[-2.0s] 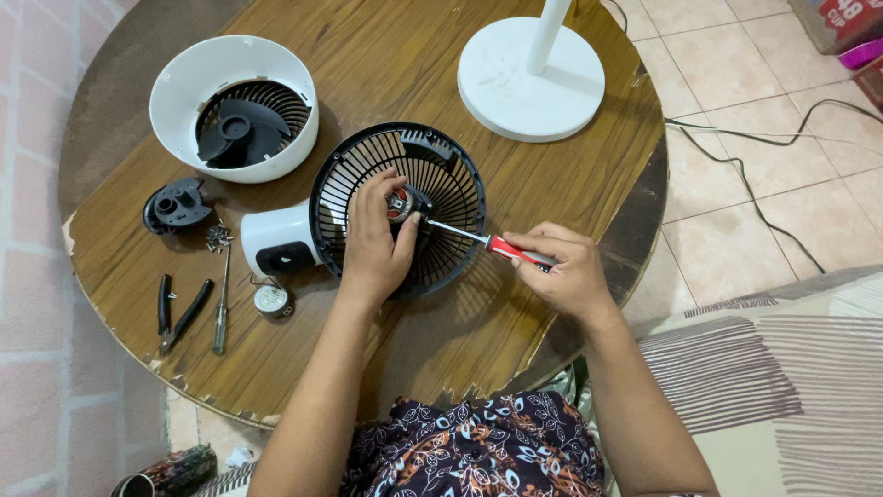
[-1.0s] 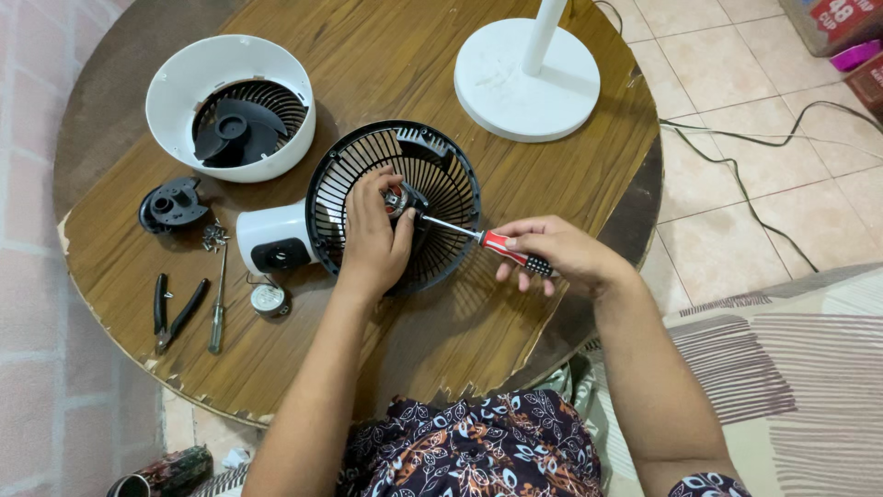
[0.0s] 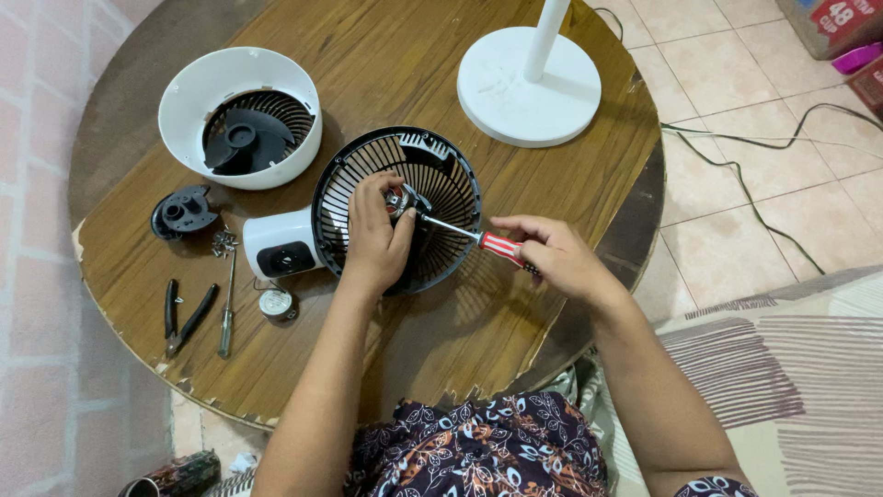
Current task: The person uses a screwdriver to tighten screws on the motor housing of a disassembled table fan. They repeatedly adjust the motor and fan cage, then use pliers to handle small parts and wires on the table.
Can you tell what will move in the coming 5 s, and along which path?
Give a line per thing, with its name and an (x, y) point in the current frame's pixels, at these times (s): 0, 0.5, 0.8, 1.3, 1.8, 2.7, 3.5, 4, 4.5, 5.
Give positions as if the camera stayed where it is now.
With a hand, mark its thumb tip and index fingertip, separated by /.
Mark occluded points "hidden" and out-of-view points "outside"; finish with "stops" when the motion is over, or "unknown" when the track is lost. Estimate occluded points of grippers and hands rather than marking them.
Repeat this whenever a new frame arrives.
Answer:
right hand: (525, 250)/(496, 226) (517, 264)/(497, 234) (504, 258)/(496, 220) (510, 258)/(493, 231) (516, 248)/(500, 233) (507, 263)/(499, 238) (515, 260)/(504, 232) (516, 262)/(509, 240) (508, 260)/(502, 241) (508, 253)/(513, 245)

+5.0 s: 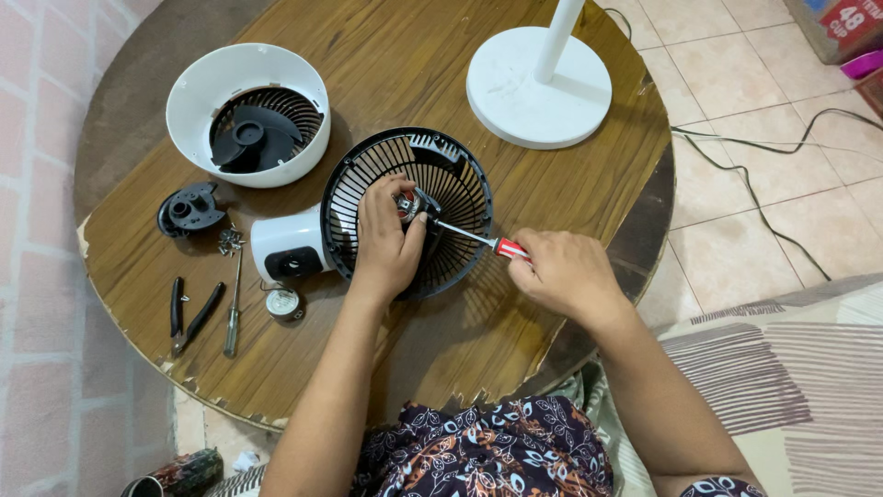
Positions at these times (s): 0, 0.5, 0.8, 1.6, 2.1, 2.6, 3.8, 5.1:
left hand: (419, 219)/(408, 187) (420, 218)/(408, 187) (420, 218)/(408, 187) (419, 219)/(406, 187) (419, 219)/(406, 187) (419, 219)/(406, 188) (422, 222)/(410, 190) (428, 219)/(422, 205)
right hand: (519, 258)/(524, 250) (519, 260)/(525, 235) (517, 262)/(518, 244) (526, 261)/(526, 236) (525, 261)/(527, 240) (522, 263)/(525, 242) (526, 263)/(526, 243) (511, 249)/(515, 231)

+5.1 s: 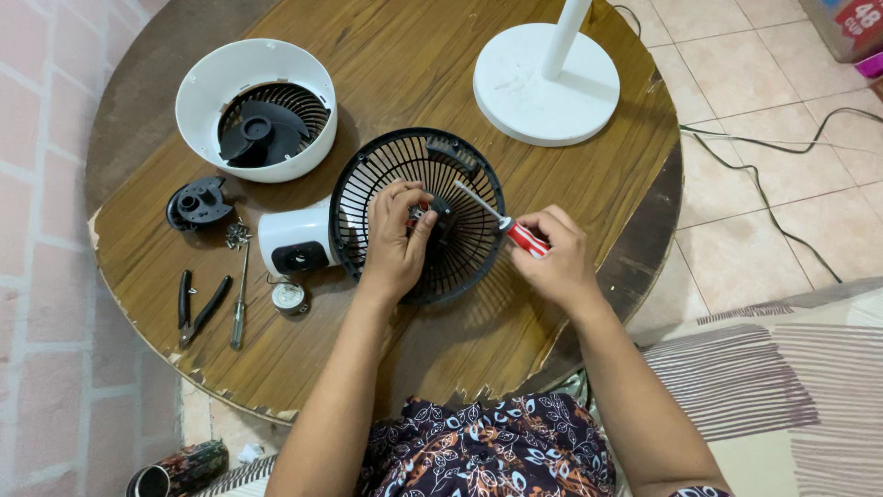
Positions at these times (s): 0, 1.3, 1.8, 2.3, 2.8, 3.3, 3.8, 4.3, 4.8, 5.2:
red-handled screwdriver: (512, 228) (543, 226) (541, 227) (536, 237) stops
black fan cage with motor: (418, 215) (423, 175) (431, 160) (432, 148) stops
white housing with black control panel: (295, 240) (309, 230) (322, 227) (306, 235) stops
left hand: (433, 213)/(427, 198) (437, 163)/(428, 144) (450, 151)/(439, 125) (421, 220)/(408, 211) (414, 282)/(415, 276) (382, 294)/(379, 292) (286, 321)/(288, 315) (226, 346)/(224, 331) (131, 332)/(127, 332) (142, 329)/(138, 330)
right hand: (516, 244)/(521, 226) (532, 232)/(548, 216) (533, 233)/(549, 213) (514, 239)/(523, 220) (449, 283)/(449, 267) (399, 304)/(399, 293) (297, 327)/(294, 318) (218, 345)/(214, 336) (209, 348)/(203, 340) (213, 348)/(205, 339)

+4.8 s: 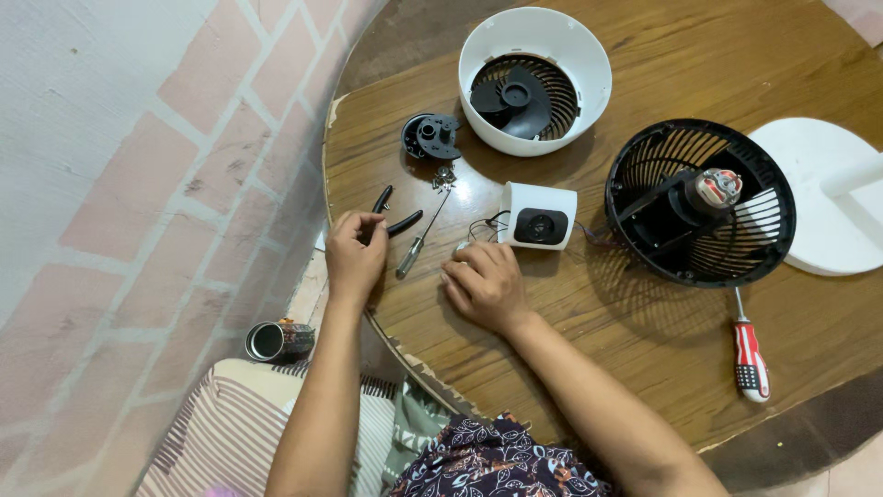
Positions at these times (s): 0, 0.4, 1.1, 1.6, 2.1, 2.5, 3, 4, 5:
black fan cage with motor: (701, 202) (701, 202) (701, 202) (701, 202) (676, 214) (667, 220) (668, 225) (688, 223) (695, 219)
flat black bracket arm: hidden hidden hidden hidden (681, 246) (681, 246) (671, 257) (698, 257) (512, 227)
left hand: (383, 221)/(379, 219) (381, 219)/(377, 219) (442, 246)/(442, 239) (584, 291)/(585, 275) (641, 316)/(672, 284) (644, 309)/(651, 303) (656, 322)/(655, 293) (680, 311)/(694, 300) (489, 263)/(486, 257)
right hand: (446, 275)/(448, 266) (448, 276)/(449, 265) (525, 285)/(531, 274) (722, 301)/(740, 261) (703, 324)/(706, 304) (726, 323)/(735, 302) (681, 306)/(685, 297) (688, 318)/(700, 314) (575, 314)/(575, 300)

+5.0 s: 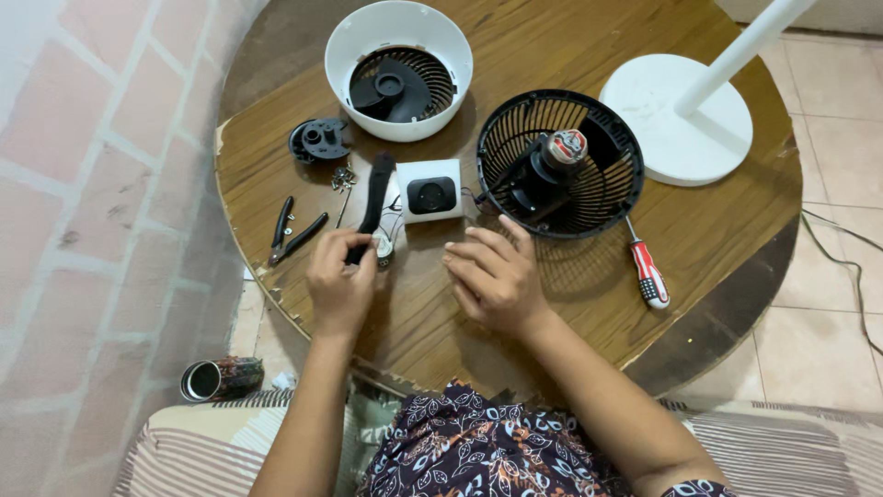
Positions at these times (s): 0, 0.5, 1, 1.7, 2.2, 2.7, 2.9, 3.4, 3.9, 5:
black fan cage with motor: (560, 163) (560, 163) (560, 163) (560, 163) (560, 163) (560, 163) (560, 163) (560, 163) (558, 165) (595, 209)
white housing with black control panel: (429, 191) (429, 191) (429, 191) (429, 191) (429, 191) (429, 191) (429, 191) (429, 191) (429, 191) (515, 138)
small round silver motor: (381, 247) (372, 240) (392, 248) (391, 248) (391, 250) (390, 251) (390, 249) (402, 247) (407, 242) (475, 177)
flat black bracket arm: (374, 204) (348, 229) (361, 227) (357, 235) (357, 235) (361, 235) (360, 236) (377, 226) stops
thin clear-handled screwdriver: (342, 211) (342, 211) (342, 211) (324, 237) stops
left hand: (371, 246)/(365, 240) (352, 255)/(342, 251) (361, 256)/(350, 245) (317, 258)/(309, 253) (331, 258)/(320, 252) (359, 270)/(350, 264) (360, 267)/(350, 259) (413, 253)/(396, 244) (418, 254)/(404, 216) (468, 188)/(479, 163)
right hand: (456, 272)/(450, 259) (378, 280)/(365, 245) (387, 268)/(385, 247) (388, 269)/(385, 248) (389, 270)/(386, 247) (389, 271)/(385, 248) (389, 271)/(386, 246) (500, 266)/(505, 244) (602, 249)/(597, 229) (566, 294)/(569, 280)

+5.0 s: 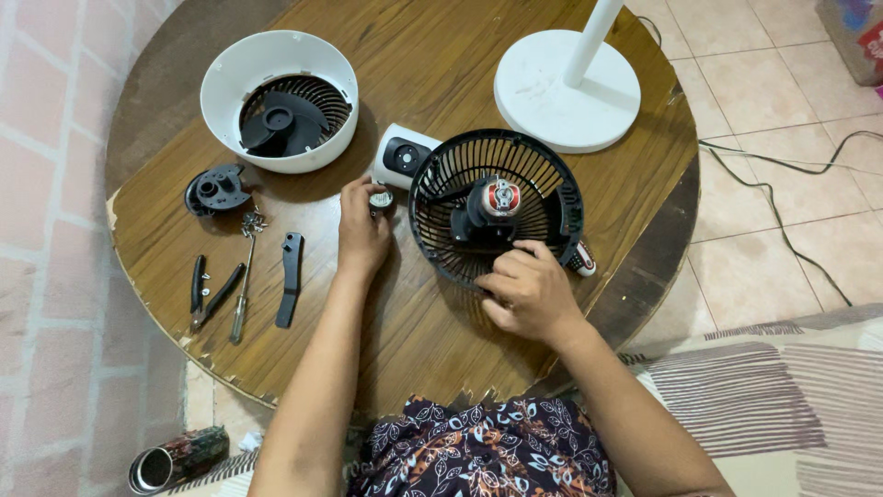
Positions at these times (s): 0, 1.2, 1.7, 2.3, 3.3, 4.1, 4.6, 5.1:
red-handled screwdriver: (577, 254) (577, 254) (577, 254) (577, 254) (512, 255) (504, 258) (502, 260) (484, 260)
black fan cage with motor: (495, 208) (442, 232) (406, 235) (416, 231) (407, 234) (399, 241) (400, 241) (380, 236)
white housing with black control panel: (406, 156) (408, 135) stops
small round silver motor: (381, 202) (368, 185) hidden hidden hidden hidden hidden hidden
left hand: (378, 213)/(379, 188) (357, 253)/(341, 221) (383, 241)/(358, 217) (443, 242)/(427, 195) (421, 250)/(413, 209) (414, 260)/(403, 219) (422, 264)/(403, 222) (417, 255)/(387, 216)
right hand: (487, 299)/(485, 285) (473, 308)/(498, 247) (433, 315)/(459, 274) (534, 248)/(541, 236) (537, 269)/(523, 249) (532, 268)/(509, 249) (530, 267)/(506, 252) (495, 274)/(484, 255)

